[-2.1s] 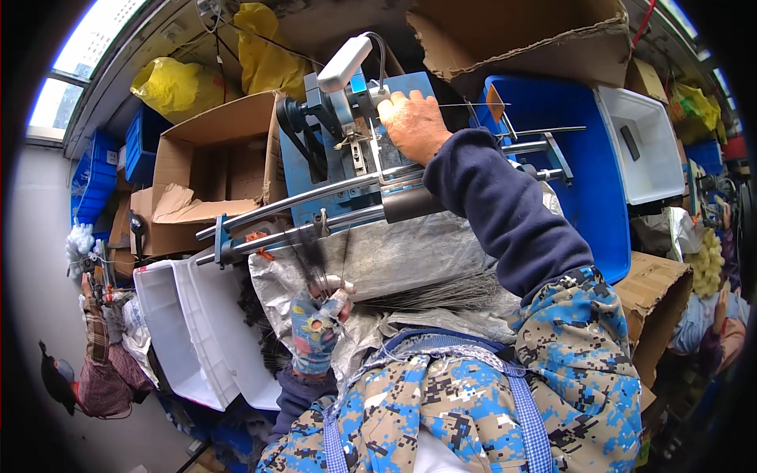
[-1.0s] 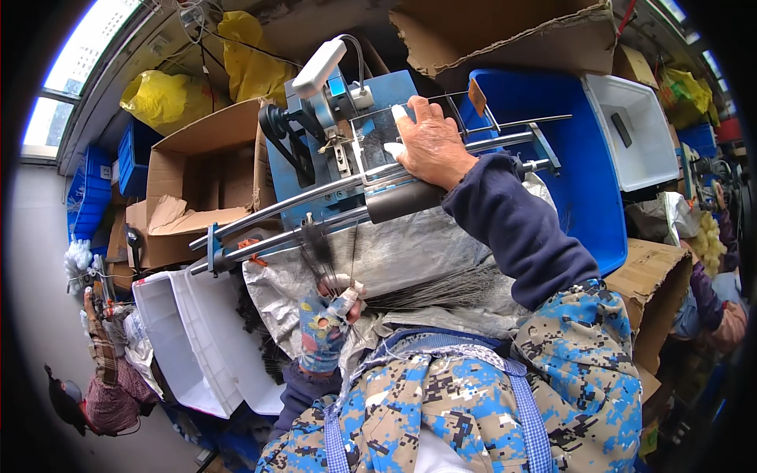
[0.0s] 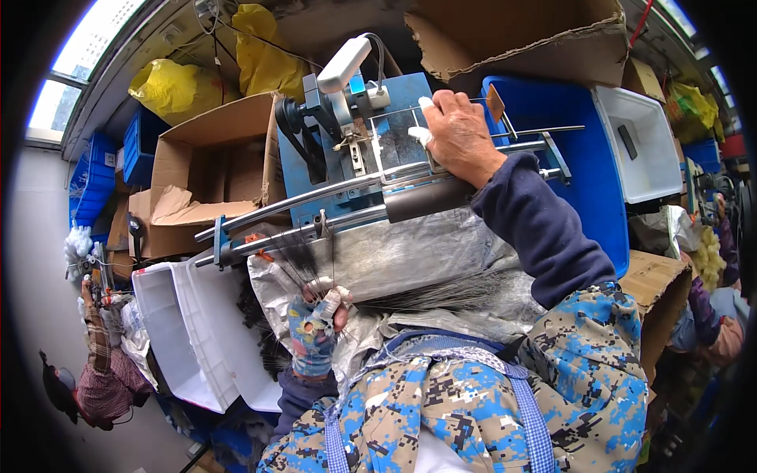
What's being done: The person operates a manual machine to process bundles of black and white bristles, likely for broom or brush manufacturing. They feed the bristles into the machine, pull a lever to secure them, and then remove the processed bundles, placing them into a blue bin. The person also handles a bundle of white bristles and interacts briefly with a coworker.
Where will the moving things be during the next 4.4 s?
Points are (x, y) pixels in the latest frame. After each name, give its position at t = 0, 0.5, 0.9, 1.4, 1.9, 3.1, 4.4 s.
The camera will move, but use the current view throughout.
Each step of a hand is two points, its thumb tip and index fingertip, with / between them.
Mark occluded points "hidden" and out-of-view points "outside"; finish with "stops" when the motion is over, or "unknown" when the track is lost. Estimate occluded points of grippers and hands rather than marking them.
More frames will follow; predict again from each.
bunch of black-bristled wire brushes: (304, 263) (302, 260) (312, 259) (311, 263) (317, 262) (320, 257) (310, 254)
thin black wire brush: hidden hidden (456, 123) (429, 107) (429, 105) (433, 106) hidden
right hand: (425, 132)/(428, 110) (443, 242)/(432, 225) (449, 156)/(427, 149) (397, 119)/(393, 117) (404, 128)/(406, 107) (446, 109)/(443, 96) (674, 184)/(689, 164)

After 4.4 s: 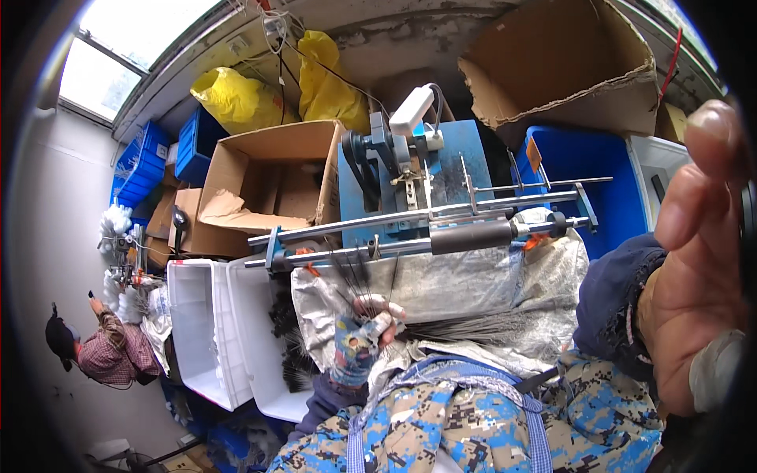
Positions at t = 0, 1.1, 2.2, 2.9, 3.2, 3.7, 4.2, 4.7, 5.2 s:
sliding machine carriage with grey grip: (471, 238) (471, 238) (471, 238) (471, 238) (471, 238) (467, 239) (425, 245) (468, 238) (468, 238)
bunch of black-bristled wire brushes: (357, 278) (367, 273) (376, 277) (383, 278) (382, 278) (368, 276) (371, 277) (366, 275) (384, 275)
thin black wire brush: hidden hidden (480, 154) (479, 155) (478, 154) (472, 154) (439, 158) (472, 153) hidden
left hand: (384, 317)/(384, 302) (393, 315)/(391, 299) (390, 310)/(392, 296) (396, 316)/(396, 297) (388, 324)/(394, 296) (386, 316)/(387, 297) (388, 316)/(387, 302) (386, 312)/(384, 298) (405, 313)/(406, 300)

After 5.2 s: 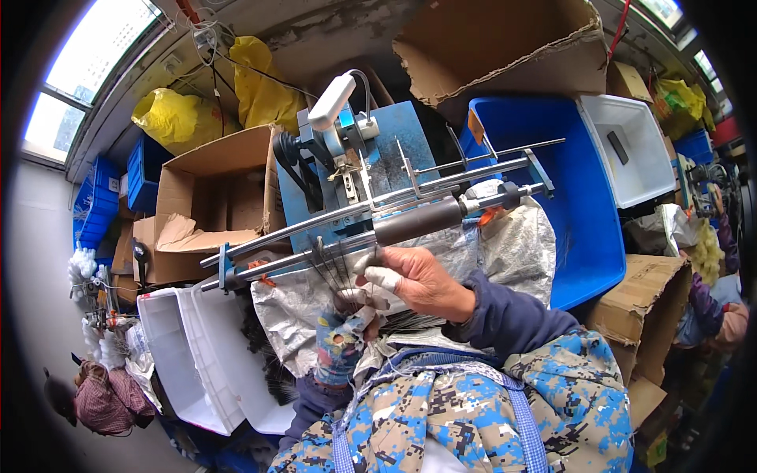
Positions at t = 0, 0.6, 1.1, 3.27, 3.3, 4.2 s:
bunch of black-bristled wire brushes: (337, 273) (326, 278) stops
thin black wire brush: (374, 263) (426, 133) (424, 134) (422, 136) (425, 135) hidden
left hand: (365, 310)/(364, 295) (344, 308)/(346, 299) (348, 313)/(347, 299) (350, 310)/(346, 296) (346, 311)/(342, 297) (340, 307)/(343, 296)
right hand: (380, 276)/(369, 266) (387, 149)/(385, 148) (385, 150)/(384, 150) (432, 137)/(431, 133) (436, 141)/(436, 140) (386, 155)/(385, 151)

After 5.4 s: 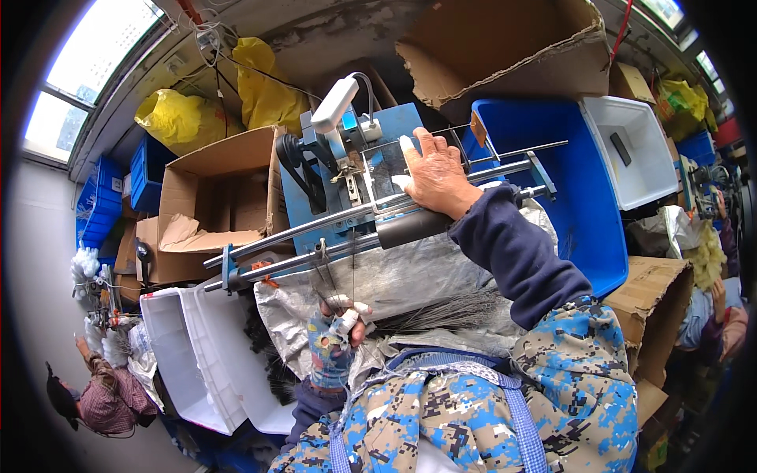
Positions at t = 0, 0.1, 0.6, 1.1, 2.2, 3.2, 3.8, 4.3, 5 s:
sliding machine carriage with grey grip: (418, 226) (416, 226) (367, 240) (418, 227) (418, 227) (418, 227) (410, 228) (376, 238) (419, 227)
bunch of black-bristled wire brushes: (330, 280) (342, 277) (333, 281) (329, 276) (328, 285) (340, 287) (350, 288) (340, 295) (321, 289)
thin black wire brush: (418, 136) (417, 137) (376, 145) (425, 138) hidden hidden hidden hidden hidden
thin black wire brush: hidden hidden hidden hidden (427, 137) (422, 134) (412, 138) (383, 144) hidden
left hand: (351, 312)/(349, 298) (361, 310)/(359, 296) (352, 315)/(348, 301) (349, 310)/(343, 295) (352, 311)/(352, 302) (349, 314)/(356, 302) (349, 303)/(371, 301) (359, 315)/(359, 305) (345, 312)/(343, 295)
right hand: (402, 179)/(409, 144) (401, 183)/(408, 149) (356, 194)/(366, 158) (443, 146)/(440, 145) (387, 153)/(385, 152) (384, 153)/(381, 151) (397, 183)/(403, 150) (364, 188)/(374, 160) (430, 252)/(423, 249)

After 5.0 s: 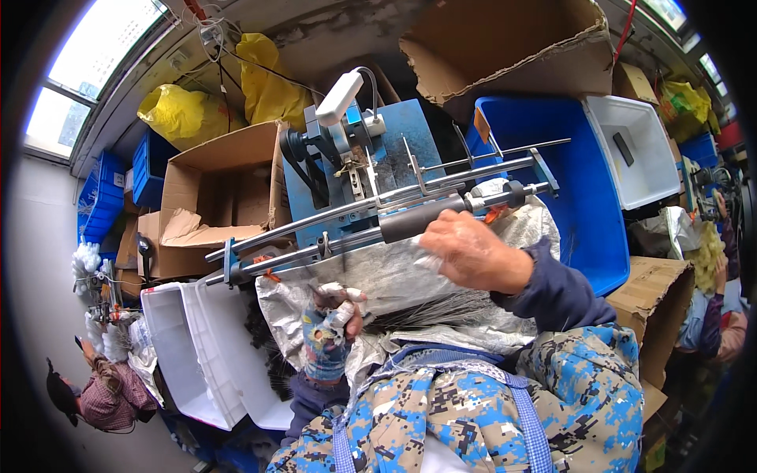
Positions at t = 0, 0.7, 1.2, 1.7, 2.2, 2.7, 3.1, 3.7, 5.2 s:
sliding machine carriage with grey grip: (422, 219) (422, 219) (422, 219) (413, 222) (375, 234) (421, 219) (421, 219) (421, 219) (375, 234)
bunch of black-bristled wire brushes: (322, 284) (340, 285) (353, 284) (362, 281) (353, 285) (328, 283) (356, 290) (351, 285) (353, 284)
thin black wire brush: hidden (428, 132) (423, 129) (415, 133) (383, 141) (419, 140) hidden hidden hidden
thin black wire brush: hidden hidden hidden hidden hidden hidden (393, 246) (429, 131) (383, 140)
left hand: (346, 307)/(344, 290) (351, 305)/(358, 296) (363, 306)/(367, 297) (369, 303)/(373, 292) (363, 306)/(367, 297) (343, 305)/(348, 295) (365, 304)/(377, 301) (351, 308)/(364, 300) (344, 304)/(368, 296)
right hand: (430, 247)/(423, 244) (388, 149)/(387, 148) (383, 148)/(381, 148) (397, 177)/(405, 146) (363, 185)/(373, 158) (444, 150)/(439, 152) (395, 224)/(375, 229) (382, 150)/(382, 149) (362, 184)/(372, 156)

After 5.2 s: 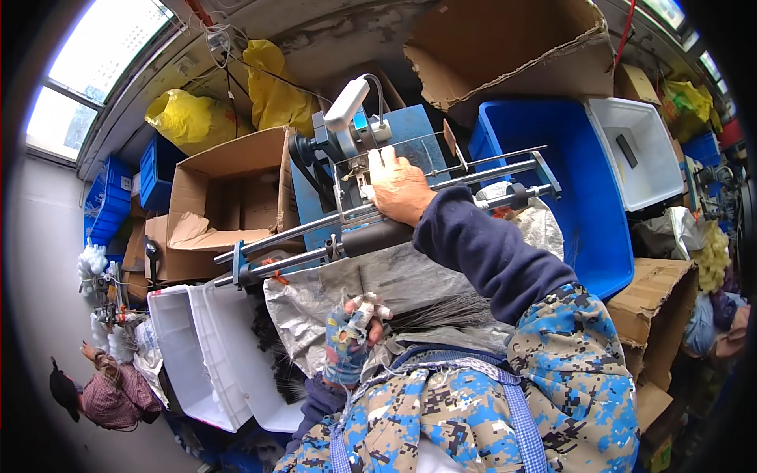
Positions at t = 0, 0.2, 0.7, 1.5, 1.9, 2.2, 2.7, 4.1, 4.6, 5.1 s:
sliding machine carriage with grey grip: (383, 236) (428, 222) stops
bunch of black-bristled wire brushes: (361, 286) (351, 287) (336, 294) hidden hidden hidden hidden hidden hidden hidden
thin black wire brush: (390, 144) (425, 136) hidden hidden hidden hidden hidden hidden hidden hidden
left hand: (352, 305)/(376, 298) (343, 302)/(369, 297) (361, 305)/(375, 299) (394, 308)/(401, 299) (395, 309)/(403, 300) (398, 308)/(405, 300) (398, 309)/(406, 301) (327, 324)/(325, 315) (384, 343)/(370, 314) (381, 416)/(380, 389)
right hand: (370, 188)/(380, 160) (419, 169)/(422, 146) (449, 252)/(441, 244) (393, 154)/(393, 153) (393, 155)/(393, 155) (393, 155)/(390, 156) (394, 154)/(391, 147) (447, 134)/(442, 134) (445, 276)/(434, 266) (437, 304)/(440, 284)

